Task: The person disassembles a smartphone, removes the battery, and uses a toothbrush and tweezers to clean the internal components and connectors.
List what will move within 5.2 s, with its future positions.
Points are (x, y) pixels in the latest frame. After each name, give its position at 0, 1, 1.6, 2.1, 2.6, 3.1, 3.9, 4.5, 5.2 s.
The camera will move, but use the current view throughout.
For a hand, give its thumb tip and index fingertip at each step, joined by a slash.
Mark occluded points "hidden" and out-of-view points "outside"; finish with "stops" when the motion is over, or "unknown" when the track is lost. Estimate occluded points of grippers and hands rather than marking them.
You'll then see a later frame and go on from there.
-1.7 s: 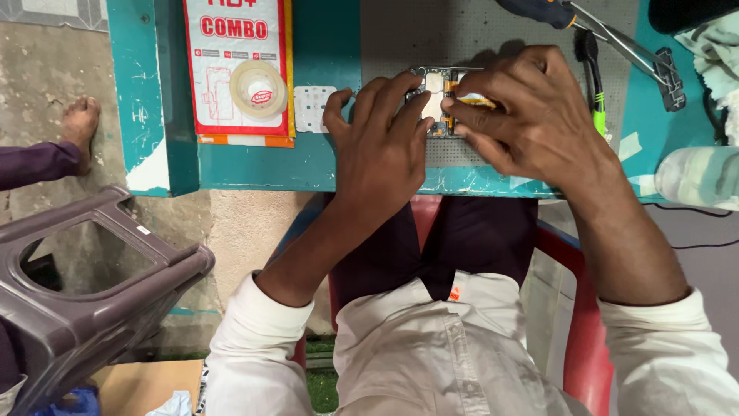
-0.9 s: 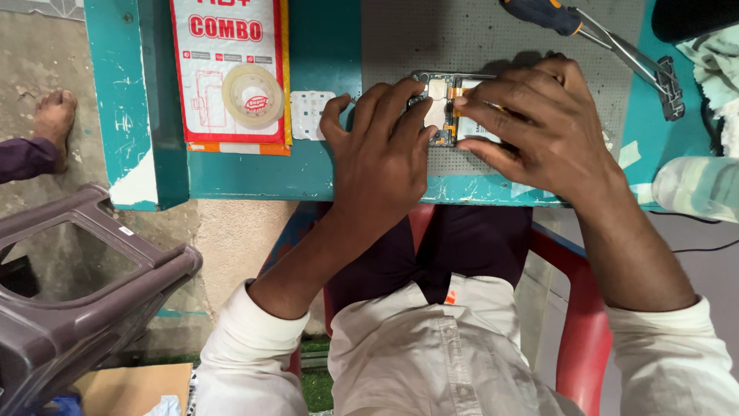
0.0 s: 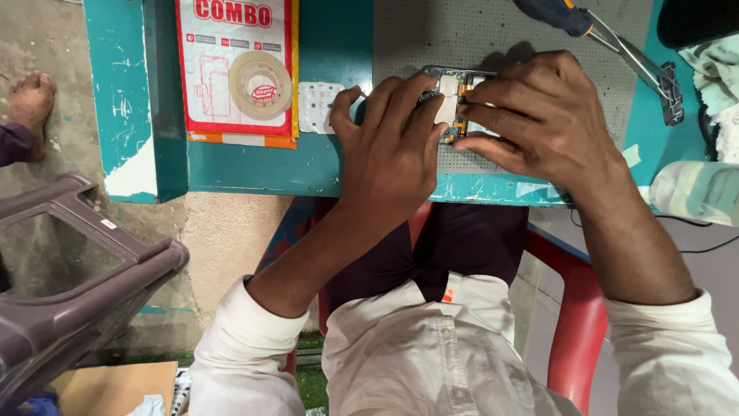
opened smartphone with exposed battery: (473, 106) (478, 113) (478, 110) (477, 111) (475, 115) (478, 113) (498, 115) (493, 117) (472, 65)
green and black toothbrush: (610, 124) (610, 124) (610, 124) (610, 124) (610, 124) (610, 124) (601, 106) (620, 95) (620, 95)
left hand: (441, 129)/(436, 101) (442, 133)/(438, 104) (443, 131)/(438, 103) (444, 132)/(437, 105) (444, 135)/(440, 106) (444, 134)/(440, 106) (440, 136)/(438, 110) (439, 133)/(443, 96) (452, 127)/(453, 109)
right hand: (456, 150)/(467, 113) (458, 155)/(467, 113) (458, 158)/(471, 114) (456, 158)/(471, 117) (449, 154)/(467, 119) (449, 161)/(469, 113) (600, 124)/(601, 97) (482, 166)/(519, 96) (453, 132)/(468, 78)

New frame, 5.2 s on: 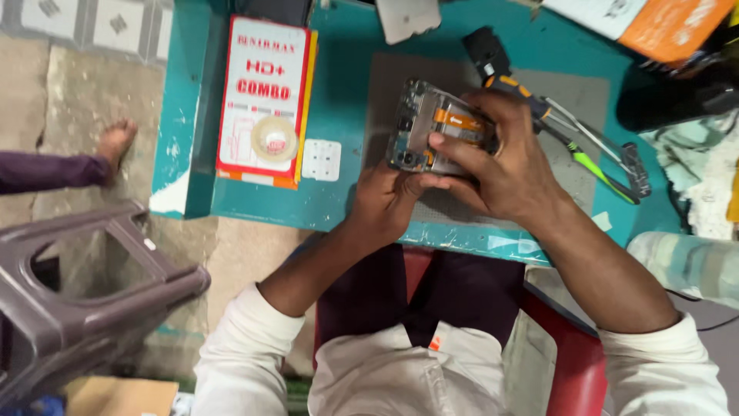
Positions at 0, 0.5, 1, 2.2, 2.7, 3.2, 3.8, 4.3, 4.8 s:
opened smartphone with exposed battery: (445, 129) (423, 136) (448, 146) (457, 141) (453, 138) (448, 137) (428, 117) (430, 124) (483, 139)
left hand: (429, 177)/(433, 164) (415, 146)/(420, 131) (450, 140)/(442, 97) (455, 134)/(444, 102) (452, 132)/(438, 102) (447, 127)/(436, 102) (400, 126)/(404, 90) (416, 124)/(413, 96) (441, 146)/(435, 40)
right hand: (431, 182)/(436, 138) (416, 185)/(427, 144) (470, 134)/(453, 109) (481, 130)/(465, 116) (475, 123)/(462, 110) (468, 118)/(462, 95) (413, 178)/(454, 101) (418, 179)/(456, 107) (489, 205)/(491, 124)

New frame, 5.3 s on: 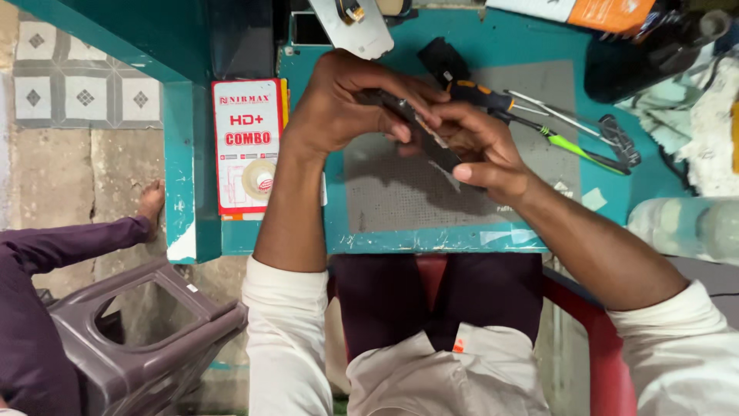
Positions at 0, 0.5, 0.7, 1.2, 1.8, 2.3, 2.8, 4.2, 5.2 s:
left hand: (410, 136)/(419, 109) (418, 148)/(424, 116) stops
right hand: (461, 174)/(427, 121) (453, 148)/(441, 131) (449, 146)/(446, 132) (447, 146)/(444, 131) (445, 147)/(446, 135) stops

